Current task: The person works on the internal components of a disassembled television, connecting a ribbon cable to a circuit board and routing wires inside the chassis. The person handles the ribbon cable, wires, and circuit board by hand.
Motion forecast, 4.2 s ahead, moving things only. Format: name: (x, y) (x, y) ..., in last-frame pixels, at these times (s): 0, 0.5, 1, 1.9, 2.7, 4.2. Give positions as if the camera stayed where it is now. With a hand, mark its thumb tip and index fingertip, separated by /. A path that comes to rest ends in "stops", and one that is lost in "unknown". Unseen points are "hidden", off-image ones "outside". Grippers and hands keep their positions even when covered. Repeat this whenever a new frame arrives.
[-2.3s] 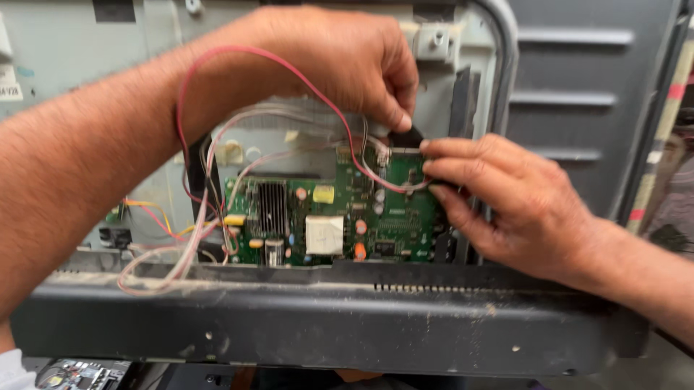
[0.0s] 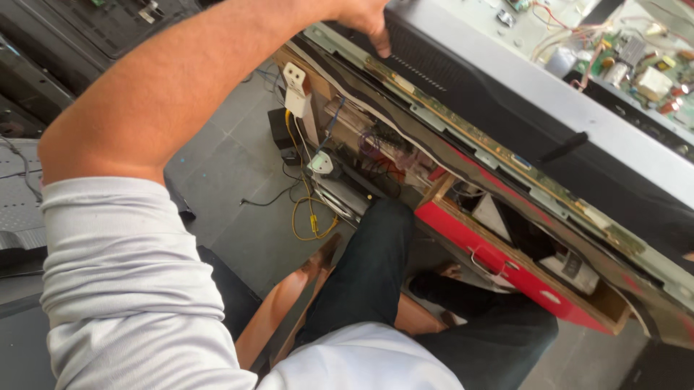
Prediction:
television with open grey back cover: (542, 76) (528, 106) (519, 116) (526, 66) stops
left hand: (389, 58)/(400, 13) (352, 66)/(362, 55) (356, 78)/(357, 31) (376, 158)/(381, 152) (390, 193)/(400, 196) (407, 152)/(431, 154)
right hand: (649, 238)/(671, 217) (645, 261)/outside (642, 272)/outside (532, 55)/(522, 38) (490, 19)/(475, 24) (424, 179)/(411, 168)

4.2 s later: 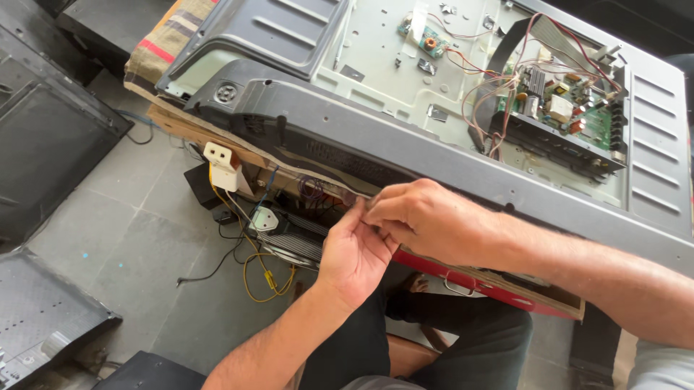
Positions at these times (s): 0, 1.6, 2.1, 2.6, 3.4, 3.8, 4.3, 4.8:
red-handled screwdriver: hidden hidden hidden hidden (213, 327) (225, 327) (226, 334) (225, 326)
left hand: (357, 196)/(382, 194) (324, 235)/(342, 241) (298, 275)/(309, 261) (233, 245)/(266, 237) (194, 288)/(220, 306) (213, 298)/(233, 311) (227, 311)/(244, 328) (237, 319)/(240, 322)
right hand: (388, 228)/(372, 220) (381, 155)/(367, 137) unknown

